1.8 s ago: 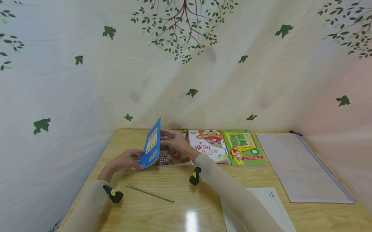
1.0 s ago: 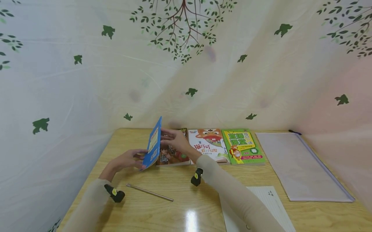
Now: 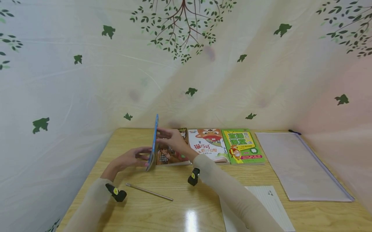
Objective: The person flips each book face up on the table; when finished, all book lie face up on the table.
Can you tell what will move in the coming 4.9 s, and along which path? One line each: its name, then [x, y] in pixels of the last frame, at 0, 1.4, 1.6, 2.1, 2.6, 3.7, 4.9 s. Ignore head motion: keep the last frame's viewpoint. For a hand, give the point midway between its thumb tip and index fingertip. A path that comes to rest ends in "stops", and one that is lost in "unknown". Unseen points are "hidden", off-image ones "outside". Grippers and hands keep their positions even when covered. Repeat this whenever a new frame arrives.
blue illustrated book: [154, 144] [148, 142] [147, 142] [145, 142] [143, 142] [142, 143] [138, 146]
left hand: [151, 156] [145, 136] [144, 136] [141, 136] [136, 136] [132, 136] [125, 143]
right hand: [157, 135] [149, 139] [148, 140] [146, 141] [143, 141] [142, 143] [145, 150]

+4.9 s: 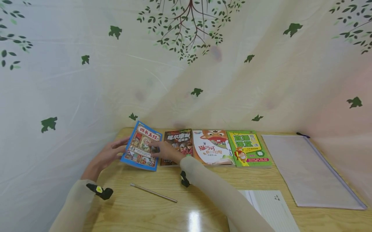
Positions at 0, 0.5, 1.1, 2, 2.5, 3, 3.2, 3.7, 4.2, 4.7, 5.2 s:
left hand: [130, 143] [129, 145] [129, 150] [130, 153] stops

